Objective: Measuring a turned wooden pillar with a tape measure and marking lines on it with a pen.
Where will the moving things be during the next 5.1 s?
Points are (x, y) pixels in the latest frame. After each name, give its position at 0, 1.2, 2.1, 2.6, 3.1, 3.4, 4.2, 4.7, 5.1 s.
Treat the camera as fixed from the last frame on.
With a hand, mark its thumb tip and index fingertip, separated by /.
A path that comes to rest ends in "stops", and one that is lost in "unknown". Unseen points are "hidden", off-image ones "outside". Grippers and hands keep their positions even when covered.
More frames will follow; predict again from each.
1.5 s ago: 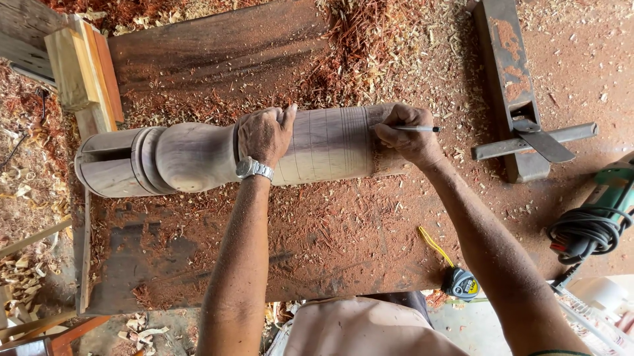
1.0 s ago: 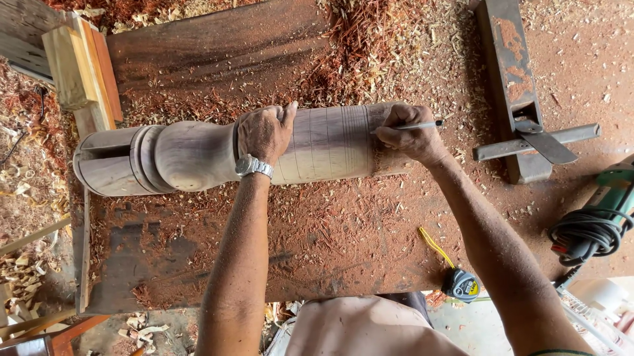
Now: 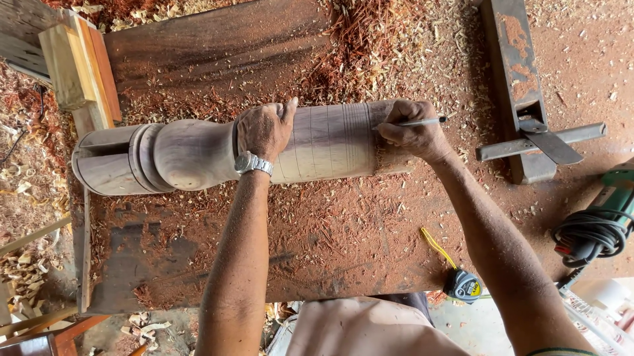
turned wooden pillar: (241, 149) (240, 156) (241, 181) (236, 199) (254, 208) (263, 208) (258, 205) (254, 205) (252, 203)
pen: (417, 123) (476, 126) (432, 147) (436, 157) (433, 166) (437, 164) (430, 157) (428, 169) (427, 168)
left hand: (295, 99)/(280, 123) (293, 104)/(280, 129) (66, 212)/(74, 201) unknown
right hand: (382, 127)/(393, 131) (458, 98)/(442, 95) (412, 138)/(413, 118) (417, 154)/(413, 134) (411, 160)/(408, 144) (416, 156)/(412, 142) (400, 157)/(405, 161) (396, 167)/(405, 167) (395, 167)/(406, 167)

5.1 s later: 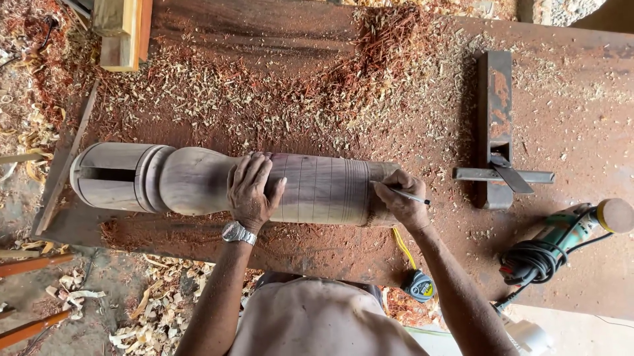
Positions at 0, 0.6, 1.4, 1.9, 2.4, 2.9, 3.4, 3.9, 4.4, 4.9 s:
pen: (405, 195) (406, 194) (408, 192) (408, 191) (409, 191) (420, 196) (422, 200) (409, 182) stops
left hand: (283, 178)/(268, 160) (284, 177)/(268, 159) (284, 176)/(269, 158) (283, 175)/(269, 157) (283, 175)/(268, 158) (284, 171)/(269, 155) (283, 159)/(269, 150) stops
right hand: (377, 186)/(387, 189) (378, 186)/(387, 189) (379, 190)/(388, 190) (380, 185)/(388, 188) (379, 188)/(388, 190) (391, 186)/(395, 191) (394, 186)/(397, 188) (383, 173)/(390, 178) stops

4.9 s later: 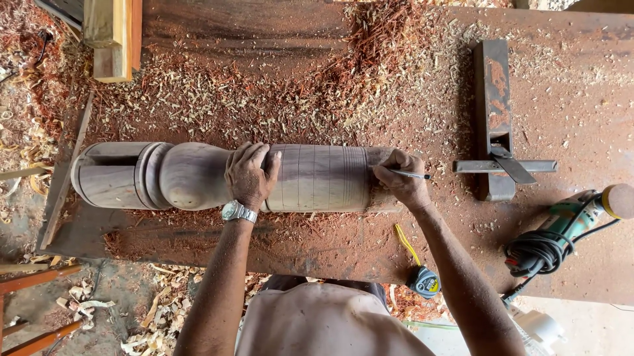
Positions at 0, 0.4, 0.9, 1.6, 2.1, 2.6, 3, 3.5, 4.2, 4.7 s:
left hand: (279, 154)/(265, 145) (278, 154)/(266, 146) (277, 147)/(266, 144) (276, 147)/(265, 141) (277, 146)/(265, 141) (276, 145)/(265, 141) stops

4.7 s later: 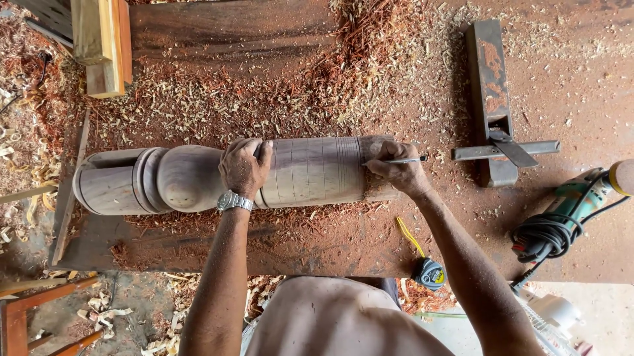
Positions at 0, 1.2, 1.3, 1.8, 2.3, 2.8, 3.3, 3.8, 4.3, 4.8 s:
pen: (400, 161) (406, 159) (418, 154) (396, 151) (396, 149) (397, 148) (406, 146) (392, 140) stops
right hand: (370, 164)/(380, 165) (378, 158)/(385, 164) (386, 147)/(390, 153) (369, 147)/(378, 150) (369, 146)/(377, 149) (371, 144)/(378, 151) (378, 140)/(383, 145) (368, 138)/(377, 140) stops

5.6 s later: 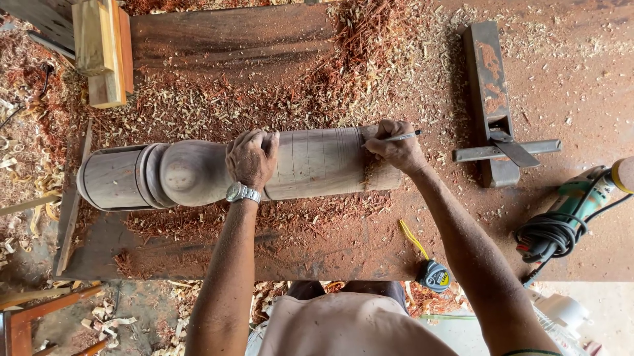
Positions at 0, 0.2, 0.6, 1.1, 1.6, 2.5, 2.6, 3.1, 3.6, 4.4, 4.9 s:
left hand: (278, 135)/(265, 135) (278, 135)/(265, 135) (278, 134)/(265, 134) (277, 133)/(265, 134) (276, 125)/(266, 143) (275, 123)/(266, 143) (276, 123)/(265, 142) stops

